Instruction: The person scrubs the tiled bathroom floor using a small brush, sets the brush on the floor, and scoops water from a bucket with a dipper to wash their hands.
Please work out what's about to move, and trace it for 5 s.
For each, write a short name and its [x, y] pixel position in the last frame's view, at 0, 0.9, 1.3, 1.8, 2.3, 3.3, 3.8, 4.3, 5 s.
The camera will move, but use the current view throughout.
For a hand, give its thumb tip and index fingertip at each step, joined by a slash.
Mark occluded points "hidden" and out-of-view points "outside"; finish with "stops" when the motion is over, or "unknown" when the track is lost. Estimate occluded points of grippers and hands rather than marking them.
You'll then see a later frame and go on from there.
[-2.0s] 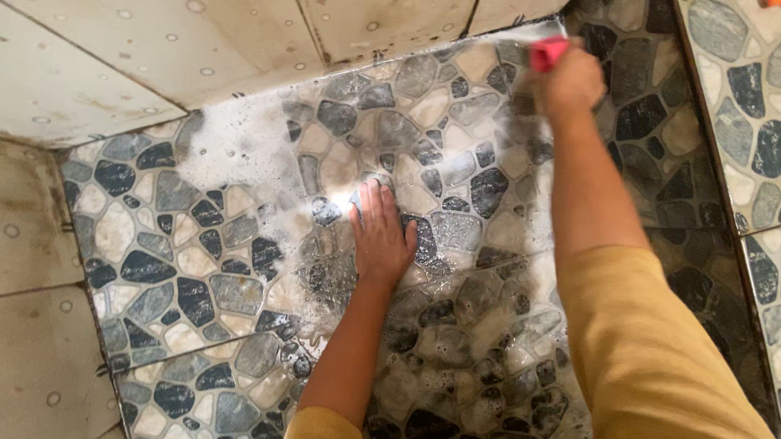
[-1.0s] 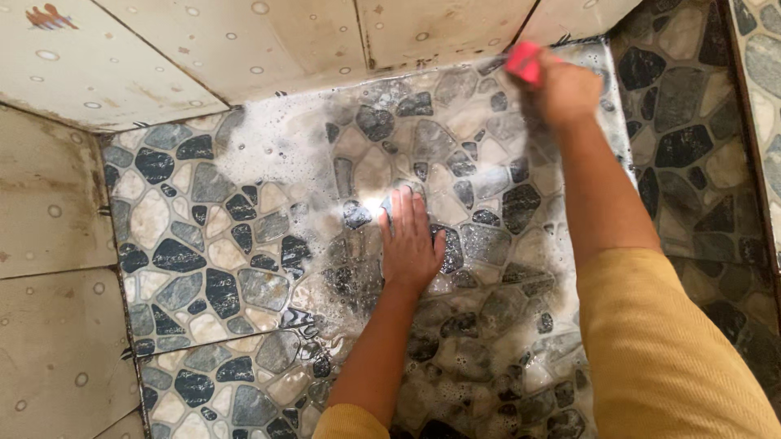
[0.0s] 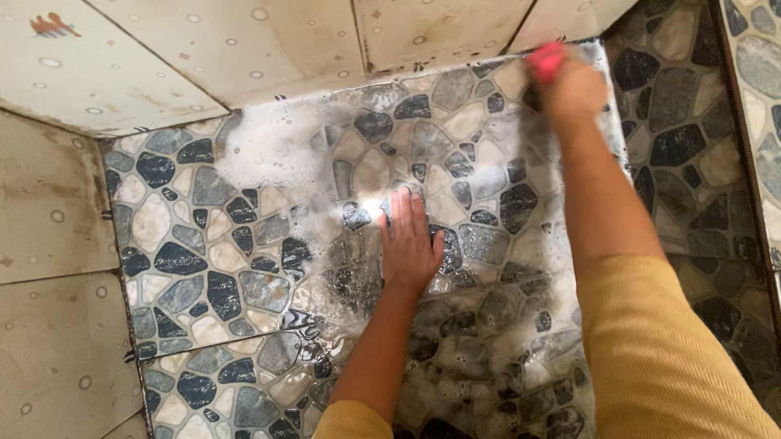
small pink scrub brush: [545, 61] [586, 156] [327, 250] [422, 257] [592, 268] [503, 232] [494, 110] [584, 87] [583, 97]
left hand: [440, 232]/[412, 197] [353, 249]/[349, 224] [292, 270]/[294, 249] [316, 256]/[321, 237] [427, 273]/[435, 251] [482, 235]/[472, 202] [487, 226]/[479, 183] stops
right hand: [544, 79]/[559, 76] [561, 163]/[594, 156] [341, 255]/[350, 246] [419, 280]/[437, 260] [572, 285]/[600, 280] [513, 246]/[531, 217] [488, 118]/[498, 110] [560, 95]/[589, 93] [577, 120]/[584, 96]

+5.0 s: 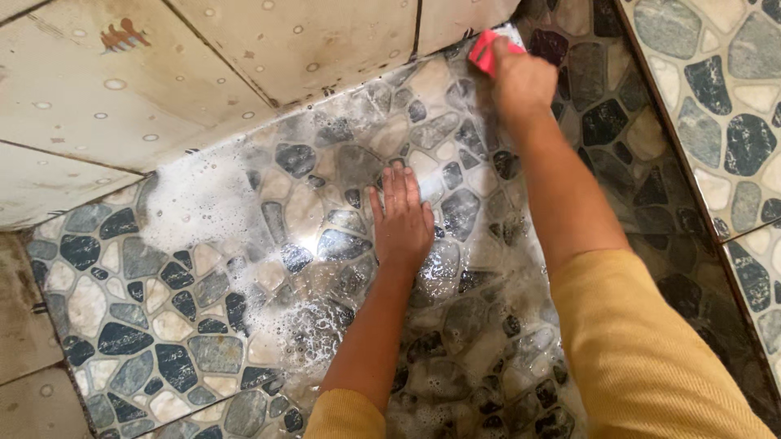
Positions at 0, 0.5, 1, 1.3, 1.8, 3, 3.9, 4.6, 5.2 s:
small pink scrub brush: [491, 52] [384, 83] [440, 103] [460, 75] [491, 32] [561, 240] [449, 271] [479, 161] [602, 255]
left hand: [424, 204]/[405, 168] [424, 202]/[403, 166] [423, 201]/[404, 165] [424, 201]/[404, 165] [423, 200]/[403, 165] [451, 312]/[444, 277] [429, 330]/[413, 295] [467, 317]/[436, 277] [466, 318]/[435, 278]
right hand: [492, 77]/[491, 51] [403, 103]/[407, 85] [447, 115]/[465, 93] [450, 95]/[471, 78] [484, 52]/[502, 32] [546, 257]/[575, 240] [465, 294]/[477, 276] [493, 175]/[500, 171] [590, 276]/[623, 256]

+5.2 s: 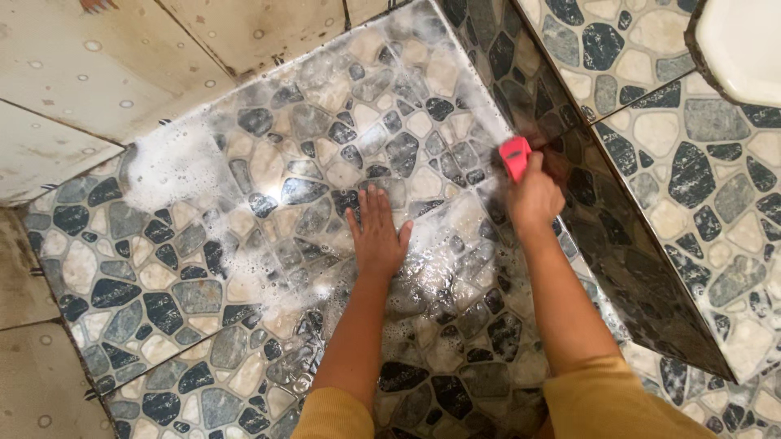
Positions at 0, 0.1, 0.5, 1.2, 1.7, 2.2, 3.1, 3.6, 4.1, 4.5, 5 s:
small pink scrub brush: [516, 157] [511, 156] [444, 161] [352, 195] [355, 193] [311, 193] [237, 194] [406, 92] [202, 154] [351, 43] [198, 121]
left hand: [408, 220]/[378, 191] [407, 223]/[378, 193] [371, 231]/[366, 210] [234, 244]/[249, 227] [216, 241]/[218, 229] [172, 239]/[185, 217] [174, 231]/[169, 214] [279, 202]/[247, 184] [279, 209]/[252, 187] [278, 201]/[243, 181] [280, 201]/[247, 181]
right hand: [511, 177]/[533, 155] [506, 174]/[530, 151] [438, 176]/[459, 158] [362, 214]/[369, 198] [362, 210]/[375, 201] [263, 264]/[270, 258] [255, 201]/[258, 197] [396, 109]/[421, 93] [203, 159]/[206, 137] [338, 53]/[362, 45] [207, 130]/[218, 122]

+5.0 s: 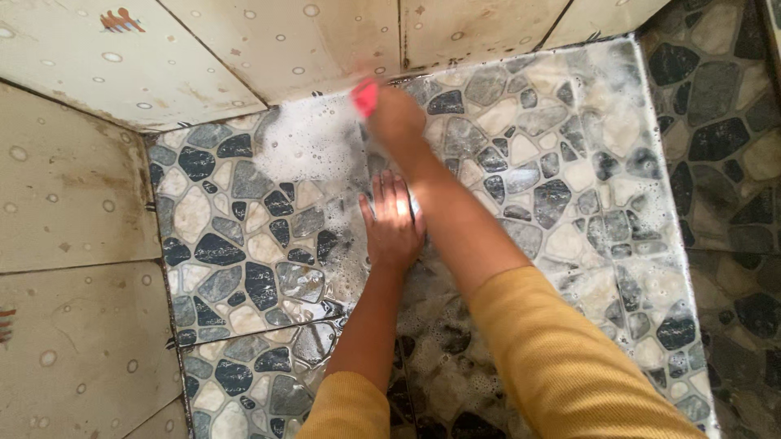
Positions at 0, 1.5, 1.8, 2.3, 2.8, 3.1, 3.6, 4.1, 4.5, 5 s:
small pink scrub brush: [365, 98] [309, 137] [345, 223] [403, 243] [453, 271] [419, 312] [645, 293] [543, 287] [536, 301] [389, 213]
left hand: [419, 213]/[395, 180] [406, 227]/[393, 197] [323, 282]/[336, 267] [313, 284]/[323, 261] [344, 283]/[354, 263] [396, 293]/[398, 268] [421, 324]/[432, 279] [415, 323]/[427, 279] [361, 293]/[366, 253] [336, 288]/[332, 246]
right hand: [370, 110]/[382, 106] [322, 156]/[323, 131] [350, 228]/[356, 224] [400, 268]/[414, 250] [448, 289]/[474, 274] [419, 336]/[443, 312] [621, 301]/[659, 299] [540, 311]/[549, 302] [518, 323]/[547, 320] [388, 233]/[400, 211]

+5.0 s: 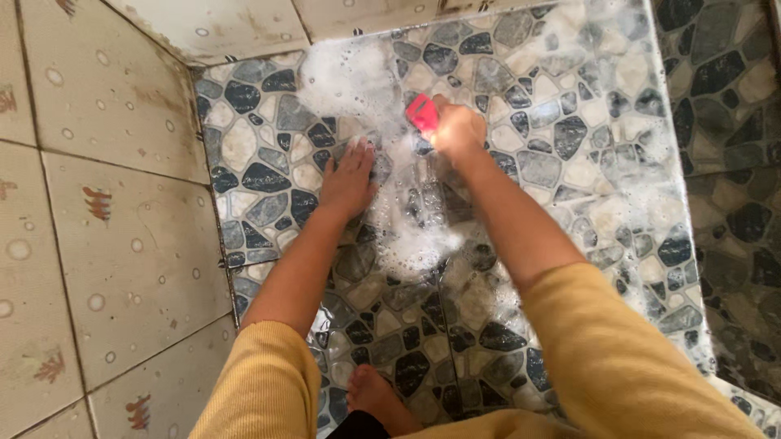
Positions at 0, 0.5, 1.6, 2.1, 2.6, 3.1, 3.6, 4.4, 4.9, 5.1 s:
small pink scrub brush: [423, 115] [397, 105] [288, 88] [281, 119] [257, 116] [204, 77] [384, 21] [345, 136] [496, 189] [560, 186]
left hand: [374, 185]/[371, 147] [320, 152]/[316, 129] [248, 146]/[257, 125] [238, 123]/[238, 115] [193, 112]/[186, 102] [299, 155]/[263, 129] [295, 155]/[270, 137] [236, 157]/[236, 141] [364, 165]/[368, 157] [436, 174]/[441, 163]
right hand: [422, 132]/[433, 114] [398, 129]/[407, 109] [298, 108]/[298, 83] [300, 131]/[294, 110] [278, 124]/[285, 111] [224, 73]/[215, 59] [371, 44]/[391, 19] [345, 164]/[358, 135] [489, 210]/[515, 201] [543, 205]/[576, 191]

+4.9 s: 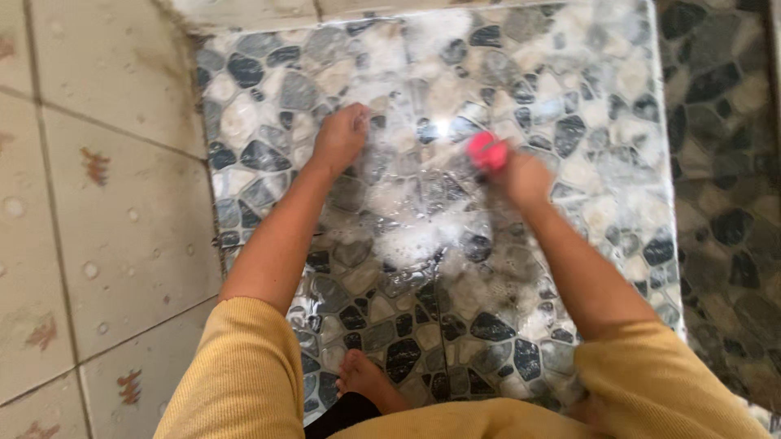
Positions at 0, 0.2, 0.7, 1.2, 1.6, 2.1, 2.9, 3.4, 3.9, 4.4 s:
small pink scrub brush: [487, 152] [546, 152] [644, 208] [597, 206] [572, 136] [583, 118] [521, 158] [485, 179] [446, 178] [451, 247]
left hand: [361, 119]/[365, 112] [431, 132]/[436, 122] [552, 177]/[557, 167] [556, 181]/[553, 150] [574, 179]/[565, 148] [558, 172]/[548, 134] [508, 268]/[470, 226] [444, 316]/[400, 282] [438, 340]/[390, 306] [410, 349]/[403, 308]
right hand: [479, 172]/[503, 165] [529, 169]/[560, 158] [616, 212]/[644, 218] [594, 227]/[615, 201] [580, 151]/[587, 119] [588, 136]/[593, 115] [528, 179]/[532, 152] [489, 202]/[500, 187] [444, 199]/[453, 184] [458, 263]/[466, 241]

